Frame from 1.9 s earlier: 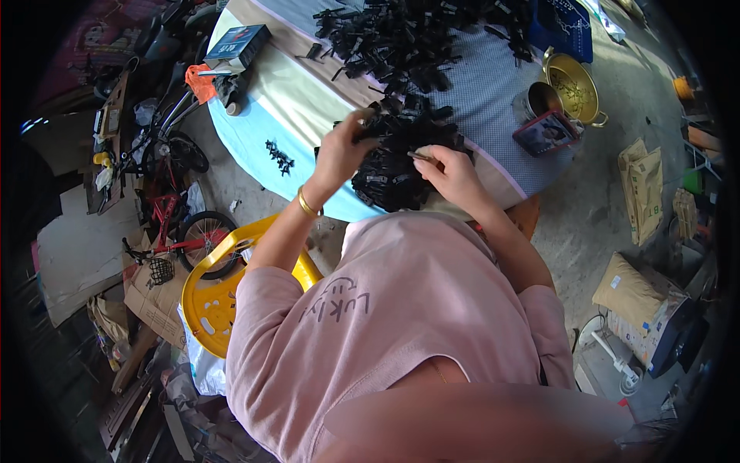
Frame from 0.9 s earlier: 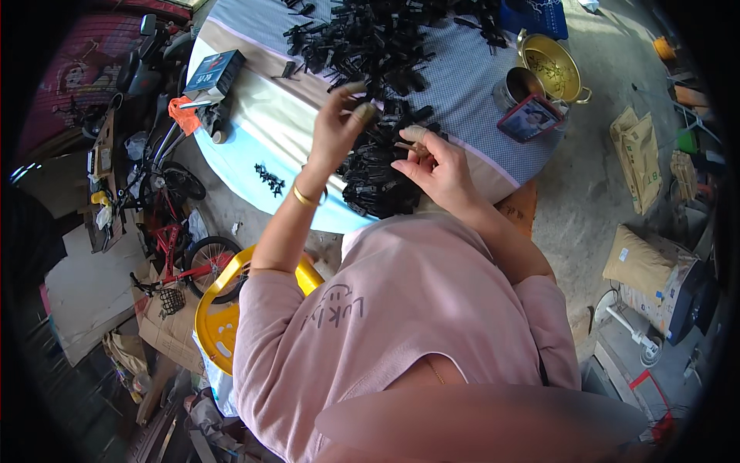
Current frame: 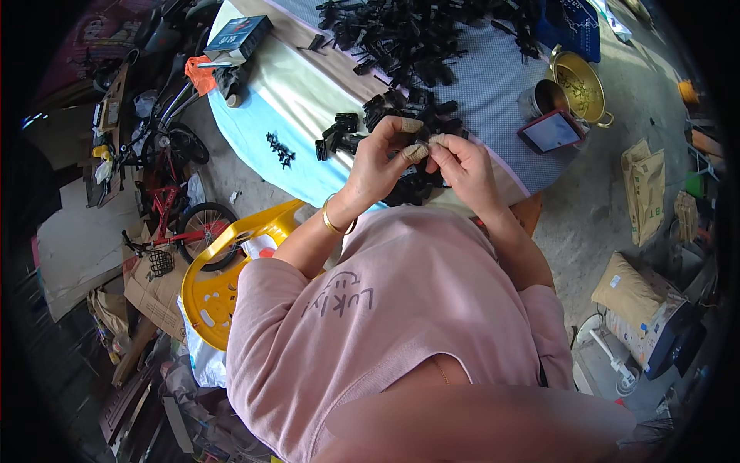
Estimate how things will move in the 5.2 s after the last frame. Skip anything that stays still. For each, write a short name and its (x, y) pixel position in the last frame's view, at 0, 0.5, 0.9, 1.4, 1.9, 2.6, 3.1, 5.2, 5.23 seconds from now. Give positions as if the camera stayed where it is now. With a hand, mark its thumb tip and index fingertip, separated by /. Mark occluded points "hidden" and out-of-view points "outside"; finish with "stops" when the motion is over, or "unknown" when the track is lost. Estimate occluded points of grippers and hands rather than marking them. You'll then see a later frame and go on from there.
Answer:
small metal blade tool: (425, 144) (425, 154) (437, 156) (436, 150) (427, 151) (442, 159) (423, 187) (429, 151) (429, 151)
black plastic clip: (409, 140) (408, 158) (407, 142) (425, 165) (409, 146) (328, 109) (327, 116) stops
black plastic clip: hidden hidden hidden hidden hidden hidden (388, 81) (418, 141) (417, 142)
left hand: (421, 149)/(415, 129) (415, 162)/(413, 146) (402, 132)/(408, 120) (425, 178)/(431, 147) (419, 158)/(414, 136) (333, 112)/(331, 96) (389, 85)/(387, 76) (422, 155)/(413, 129) (422, 155)/(414, 130)
right hand: (433, 146)/(426, 150) (425, 158)/(419, 167) (434, 160)/(435, 145) (418, 160)/(429, 148) (431, 156)/(422, 162) (439, 166)/(432, 162) (428, 190)/(421, 182) (437, 154)/(431, 152) (436, 153)/(431, 151)

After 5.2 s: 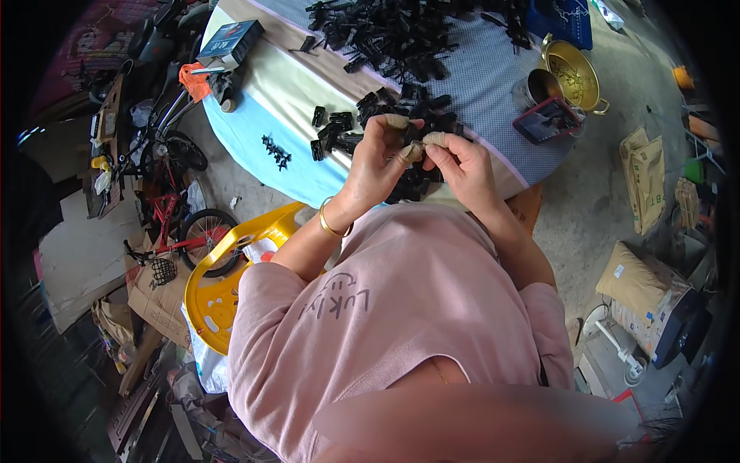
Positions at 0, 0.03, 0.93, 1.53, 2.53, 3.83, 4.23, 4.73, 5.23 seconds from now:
small metal blade tool: (422, 145) (422, 144) (419, 158) (439, 155) (415, 153) (417, 143) (433, 136) (417, 139) (425, 142)
black plastic clip: (410, 135) (410, 136) (404, 156) (418, 161) (396, 154) hidden hidden hidden hidden
black plastic clip: hidden hidden hidden hidden hidden (404, 122) (386, 120) (398, 137) (387, 129)
left hand: (416, 148)/(405, 123) (416, 149)/(406, 124) (412, 161)/(410, 141) (416, 174)/(426, 148) (407, 159)/(404, 141) (397, 146)/(411, 102) (396, 127)/(388, 104) (409, 145)/(405, 128) (380, 128)/(384, 114)
right hand: (431, 146)/(425, 145) (430, 146)/(424, 144) (418, 165)/(415, 166) (424, 167)/(432, 157) (417, 152)/(414, 158) (412, 146)/(412, 141) (437, 141)/(429, 131) (421, 141)/(414, 139) (420, 153)/(419, 146)

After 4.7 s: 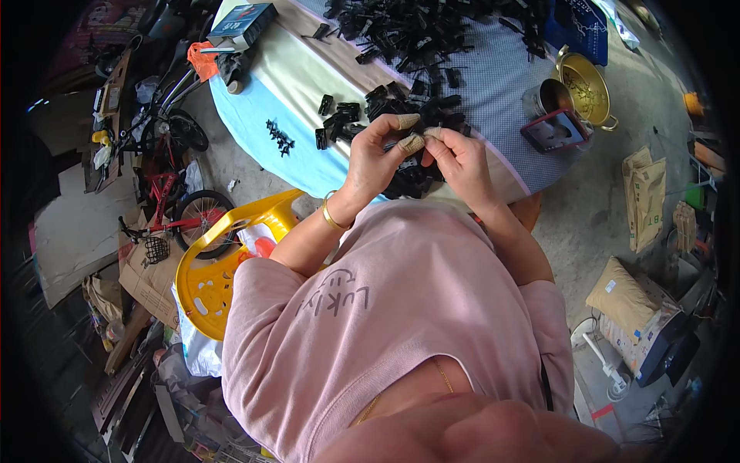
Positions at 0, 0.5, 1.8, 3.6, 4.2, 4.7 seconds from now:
black plastic clip: (406, 133) (396, 124) (409, 148) (402, 130) (401, 144) (407, 158)
left hand: (417, 142)/(414, 124) (389, 122)/(393, 108) (418, 157)/(415, 136) (411, 143)/(405, 117) (416, 151)/(410, 135) (427, 178)/(425, 127)
right hand: (429, 139)/(423, 136) (427, 151)/(426, 144) (427, 153)/(419, 160) (443, 136)/(431, 128) (424, 149)/(413, 149) (421, 156)/(423, 143)

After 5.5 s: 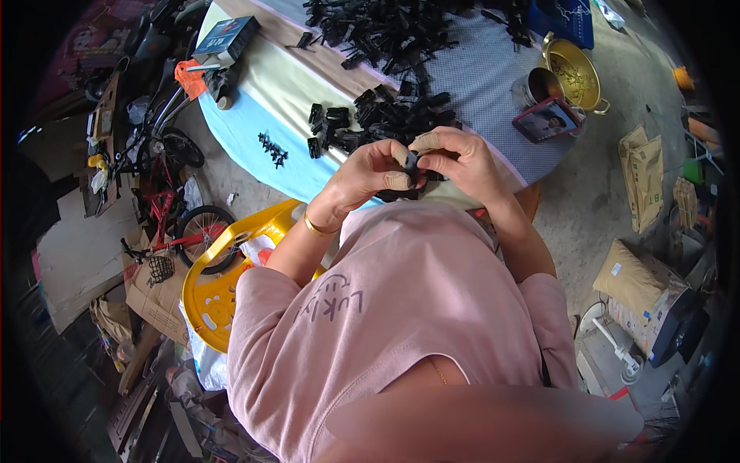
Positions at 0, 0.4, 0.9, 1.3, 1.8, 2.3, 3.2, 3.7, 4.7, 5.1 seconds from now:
small metal blade tool: (425, 152) (428, 136) (414, 147) (405, 139) (428, 71) (413, 129) (409, 135) (409, 146) stops
black plastic clip: (412, 167) (407, 146) (394, 148) (383, 146) hidden hidden hidden hidden hidden hidden
black plastic clip: hidden hidden hidden hidden hidden (395, 143) (392, 134) (386, 129) (392, 139) (390, 142)
left hand: (409, 180)/(406, 166) (408, 160)/(401, 151) (405, 154)/(401, 135) (395, 150)/(392, 129) (399, 146)/(395, 125) (382, 110)/(416, 126) (402, 141)/(398, 126) (374, 118)/(386, 104) (406, 154)/(402, 126) (403, 153)/(401, 132)
right hand: (420, 164)/(414, 152) (425, 140)/(420, 129) (417, 150)/(414, 154) (404, 141)/(405, 151) (421, 77)/(437, 76) (417, 137)/(418, 123) (411, 136)/(408, 143) (414, 152)/(416, 142) (414, 146)/(407, 151) (410, 150)/(404, 152)

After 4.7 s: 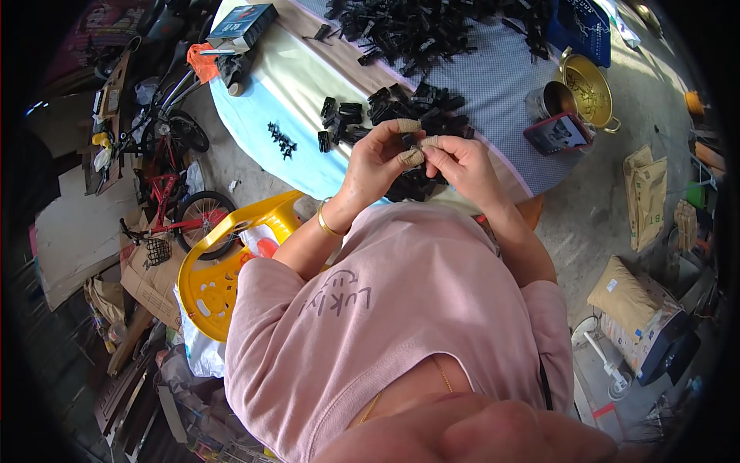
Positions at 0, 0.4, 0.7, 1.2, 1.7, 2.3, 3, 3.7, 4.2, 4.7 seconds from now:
small metal blade tool: (421, 146) (419, 145) (411, 146) (371, 231) (458, 210) (418, 153) (420, 150) (425, 161) (425, 153) (467, 138)
black plastic clip: (408, 140) (407, 144) (393, 148) hidden hidden (341, 83) stops
black plastic clip: hidden hidden hidden hidden (367, 62) (409, 135) (407, 144) (413, 153) (410, 153) hidden
left hand: (419, 156)/(417, 128) (417, 155)/(416, 134) (404, 148)/(403, 129) (356, 89)/(348, 72) (369, 66)/(363, 57) (406, 126)/(415, 122) (420, 161)/(419, 134) (422, 165)/(423, 144) (424, 162)/(420, 129) (425, 172)/(425, 128)
right hand: (428, 149)/(421, 153) (424, 153)/(418, 154) (418, 152)/(409, 155) (397, 316)/(358, 233) (471, 296)/(430, 172) (412, 158)/(415, 148) (427, 152)/(419, 150) (429, 164)/(423, 163) (430, 160)/(422, 158) (456, 146)/(458, 131)

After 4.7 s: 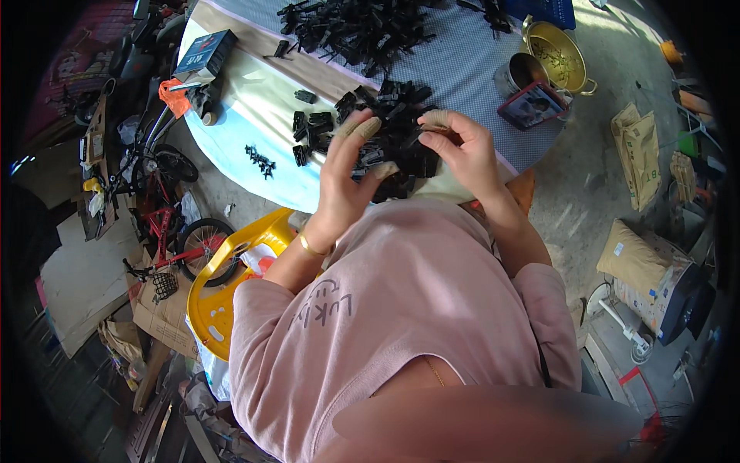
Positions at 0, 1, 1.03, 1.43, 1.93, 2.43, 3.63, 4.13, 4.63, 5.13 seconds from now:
small metal blade tool: (431, 128) (401, 144) (400, 145) (402, 146) (395, 71) (403, 67) (390, 133) (392, 142) (410, 152) (396, 141)
black plastic clip: hidden (387, 140) (386, 141) (386, 146) (323, 126) (325, 134) hidden hidden hidden hidden
black plastic clip: hidden hidden hidden hidden hidden hidden (380, 131) (375, 144) (387, 156) (381, 138)
left hand: (394, 171)/(386, 127) (391, 152)/(387, 133) (391, 152)/(387, 133) (394, 155)/(390, 138) (332, 127)/(324, 116) (330, 134)/(330, 119) (382, 142)/(377, 122) (387, 150)/(380, 128) (378, 147)/(393, 132) (392, 147)/(388, 122)
right hand: (421, 139)/(420, 123) (410, 147)/(402, 148) (410, 147)/(403, 148) (406, 152)/(402, 157) (385, 84)/(396, 74) (403, 71)/(404, 66) (394, 132)/(392, 144) (391, 150)/(384, 146) (396, 164)/(402, 146) (403, 139)/(396, 148)

